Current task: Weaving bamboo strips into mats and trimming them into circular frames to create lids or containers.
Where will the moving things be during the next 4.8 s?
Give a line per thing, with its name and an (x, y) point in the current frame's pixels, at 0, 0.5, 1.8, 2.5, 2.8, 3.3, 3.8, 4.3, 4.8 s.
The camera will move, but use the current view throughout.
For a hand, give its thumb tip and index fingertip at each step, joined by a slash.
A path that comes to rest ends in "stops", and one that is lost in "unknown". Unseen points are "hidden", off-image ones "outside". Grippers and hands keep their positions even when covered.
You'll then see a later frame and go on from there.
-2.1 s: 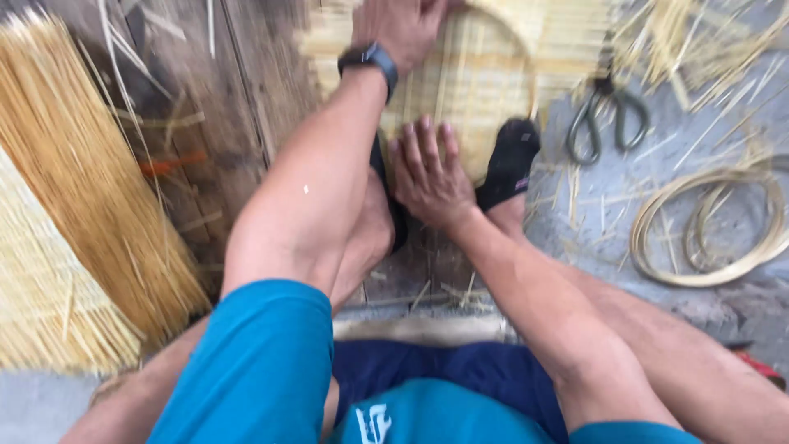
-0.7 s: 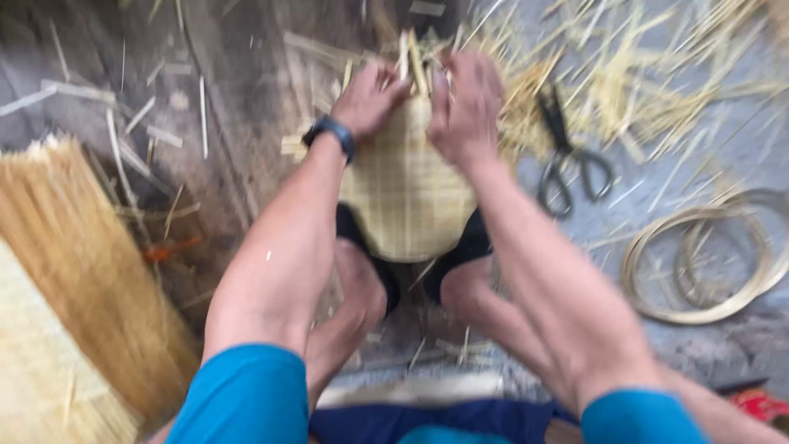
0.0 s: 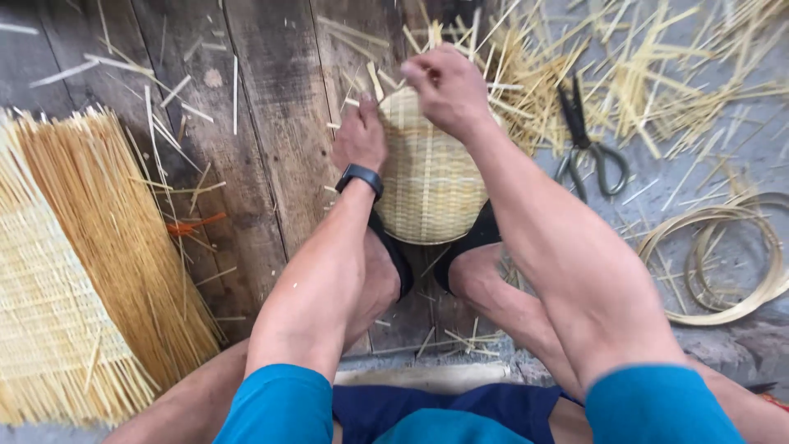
round woven bamboo lid: (429, 166) (515, 82) (416, 130) (419, 131) (415, 138) (420, 139) (419, 144) (418, 134) (426, 143)
round wooden mold: hidden hidden (416, 127) (419, 128) (415, 135) (420, 137) (419, 144) (418, 133) (426, 143)
large green-handled scissors: (583, 146) (583, 146) (619, 133) (545, 204) (514, 152) (515, 129) (514, 119) (504, 119) (514, 124)
left hand: (370, 97)/(367, 116) (501, 119)/(458, 98) (418, 179)/(427, 100) (447, 166)/(408, 88) (441, 169)/(409, 92) (439, 176)/(418, 102) (425, 189)/(431, 114) (465, 162)/(416, 100) (450, 190)/(447, 132)
right hand: (413, 69)/(427, 73) (715, 150)/(707, 160) (544, 155)/(544, 153) (526, 216)/(556, 202) (524, 170)/(543, 170) (529, 145)/(548, 139) (524, 132)/(549, 126) (521, 142)/(536, 132) (529, 126)/(550, 120)

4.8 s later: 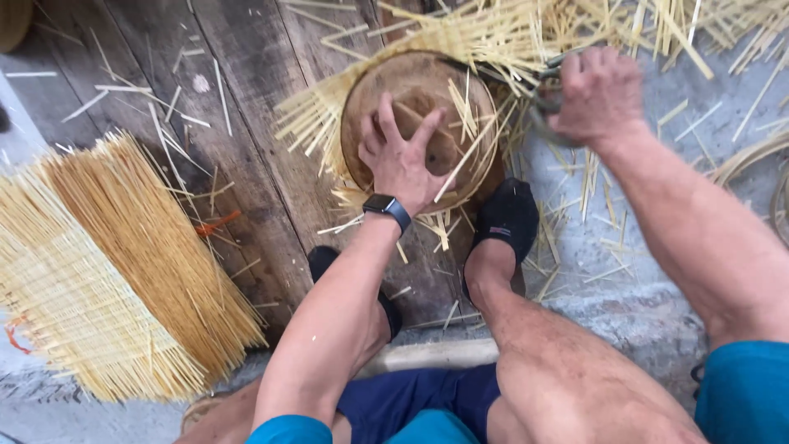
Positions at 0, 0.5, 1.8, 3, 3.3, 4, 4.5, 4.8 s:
large green-handled scissors: (533, 84) (513, 74) (520, 67) (527, 72) (503, 72) (496, 80) (501, 80) (515, 89)
left hand: (454, 176)/(440, 114) (438, 195)/(447, 139) (434, 180)/(436, 97) (445, 174)/(437, 114) (445, 187)/(443, 126) (434, 197)/(445, 148) (435, 177)/(438, 96) (426, 181)/(451, 105)
right hand: (551, 84)/(578, 72) (525, 75)/(556, 59) (533, 62)/(568, 60) (569, 72)/(580, 64) (535, 77)/(557, 58) (522, 94)/(556, 53) (525, 99)/(555, 56) (554, 107)/(565, 103)

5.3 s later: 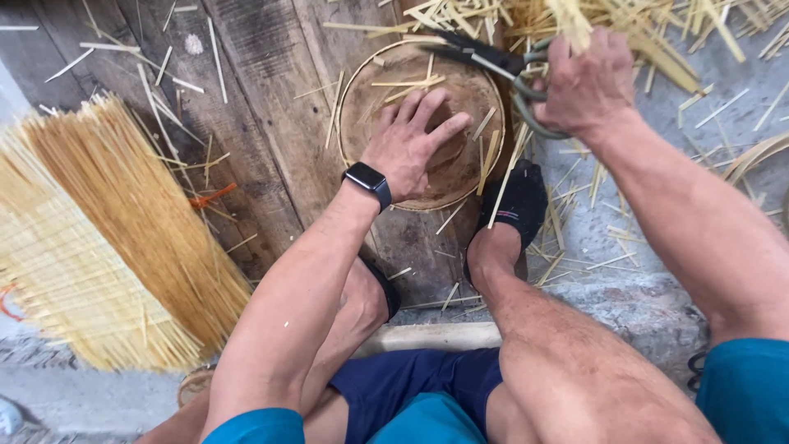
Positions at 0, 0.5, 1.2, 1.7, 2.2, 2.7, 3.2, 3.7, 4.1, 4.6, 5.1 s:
round woven bamboo lid: (422, 125) (409, 127) (429, 130) (431, 137) (416, 140) (421, 136) (421, 121) (422, 127) (424, 135) (430, 141) (430, 140)
round wooden mold: (422, 125) (409, 127) (429, 132) (430, 140) (416, 140) (421, 138) (421, 122) (422, 128) (426, 138) (430, 143) (430, 143)
large green-handled scissors: (515, 67) (615, 172) (644, 69) (622, 74) (587, 126) (527, 77) (544, 84) (519, 74) (640, 76) (637, 84) (637, 84)
left hand: (417, 178)/(468, 118) (411, 178)/(460, 119) (412, 60)/(401, 36) (451, 128)/(425, 66) (432, 193)/(464, 93) (427, 189)/(466, 98) (427, 177)/(463, 105) (414, 179)/(465, 111) (429, 80)/(411, 38) (464, 59)/(450, 46) (361, 104)/(352, 98)
right hand: (545, 82)/(573, 61) (596, 185)/(616, 185) (609, 115)/(657, 103) (580, 118)/(615, 93) (584, 161)/(605, 131) (549, 94)/(573, 75) (559, 89)/(577, 92) (553, 82)/(574, 81) (617, 103)/(669, 83) (505, 133)/(513, 132) (496, 159)/(517, 161)

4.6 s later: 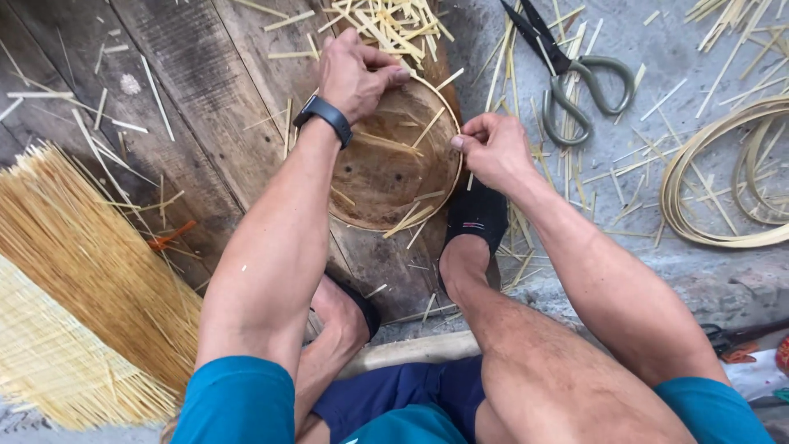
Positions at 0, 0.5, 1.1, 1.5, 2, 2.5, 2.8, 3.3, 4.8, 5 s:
round woven bamboo lid: (387, 153) (388, 153) (392, 150) (391, 153) (380, 150) (354, 120) (357, 109) (307, 127) outside hidden
round wooden mold: (387, 155) (389, 155) (391, 152) (393, 154) (381, 150) (384, 125) (433, 135) (596, 105) (551, 111) (419, 143)
left hand: (409, 72)/(395, 60) (318, 124)/(310, 119) (315, 185)/(323, 190) (344, 203)/(354, 200) (377, 222)/(375, 215) (344, 222)/(315, 166) (287, 181)/(295, 140) (343, 120)/(296, 95) (384, 94)/(368, 68) (336, 141)/(340, 122)
right hand: (458, 139)/(467, 137) (453, 164)/(474, 165) (459, 157)/(465, 164) (457, 170)/(458, 173) (447, 188)/(447, 164) (373, 178)/(433, 85) (463, 157)/(454, 109) (568, 125)/(667, 71) (565, 131)/(592, 77) (514, 119)/(483, 99)

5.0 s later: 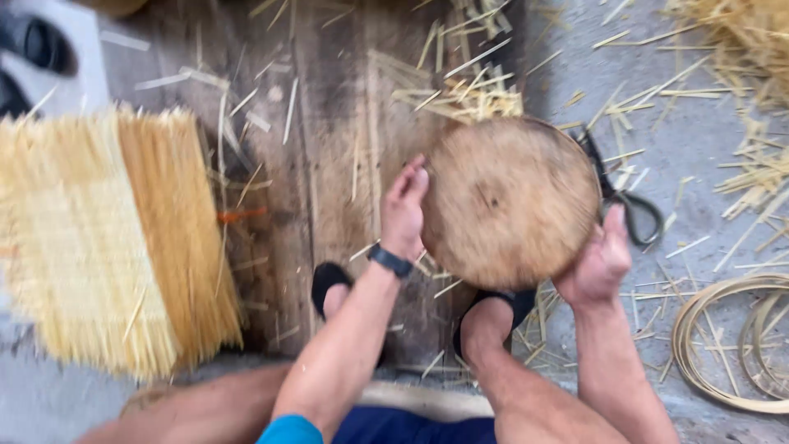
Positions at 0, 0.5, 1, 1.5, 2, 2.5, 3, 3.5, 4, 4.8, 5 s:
round wooden mold: (509, 202) (452, 164) (459, 171) hidden hidden hidden hidden hidden hidden hidden hidden
square woven bamboo mat: (80, 244) (74, 232) (185, 156) (458, 175) (460, 167) (460, 170) (460, 171) (454, 177) (448, 181) stops
left hand: (433, 174)/(436, 161) (180, 201)/(100, 174) (186, 230)/(189, 187) (441, 240)/(423, 194) (425, 212)/(393, 169) (435, 211)/(415, 163) (451, 252)/(461, 194) (448, 252)/(460, 190) (445, 244)/(457, 187) (443, 237)/(457, 186) (432, 217)/(458, 184)
right hand: (600, 212)/(573, 188) (516, 209)/(506, 212) (577, 212)/(548, 202) (553, 212)/(553, 200) (562, 210)/(602, 185) (514, 221)/(544, 189) (533, 193)/(537, 190) (534, 189)/(536, 184) (535, 183)/(537, 181) (517, 186)/(520, 184) (524, 184)/(529, 180)

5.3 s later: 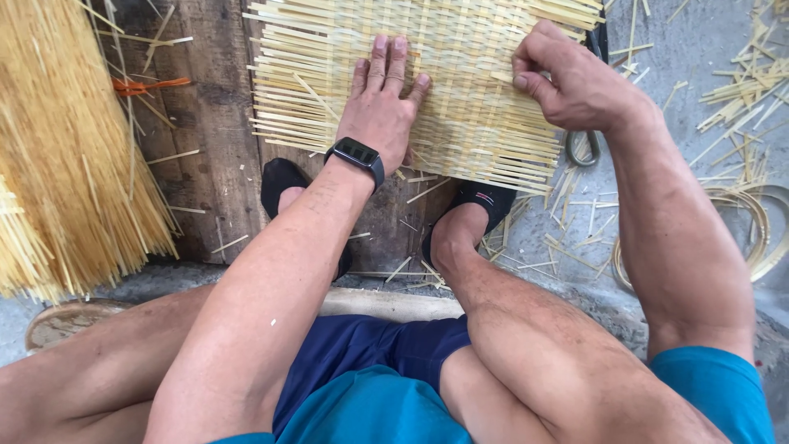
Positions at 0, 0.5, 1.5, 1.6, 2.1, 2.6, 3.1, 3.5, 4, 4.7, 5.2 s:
square woven bamboo mat: (419, 72) (415, 72) (433, 56) (446, 41) (435, 32) (440, 27) stops
thin bamboo hoop: (697, 241) (697, 241) (697, 241) (697, 241) (697, 254) outside outside outside outside (497, 213) (483, 148)
left hand: (394, 128)/(426, 74) (392, 111)/(426, 72) (403, 122)/(441, 76) (421, 142)/(450, 79) (441, 149)/(448, 72) (538, 73)/outside (506, 104)/(538, 83) (507, 51)/(471, 202) (464, 73)/(476, 190) outside/(351, 35) outside/(326, 13)
right hand: (520, 81)/(526, 74) (532, 76)/(536, 76) (448, 28)/outside (462, 27)/outside (623, 252)/(646, 254) outside (729, 217)/outside (478, 210)/(481, 207) (555, 150)/(604, 113) outside/(688, 76) (735, 34)/(652, 79)

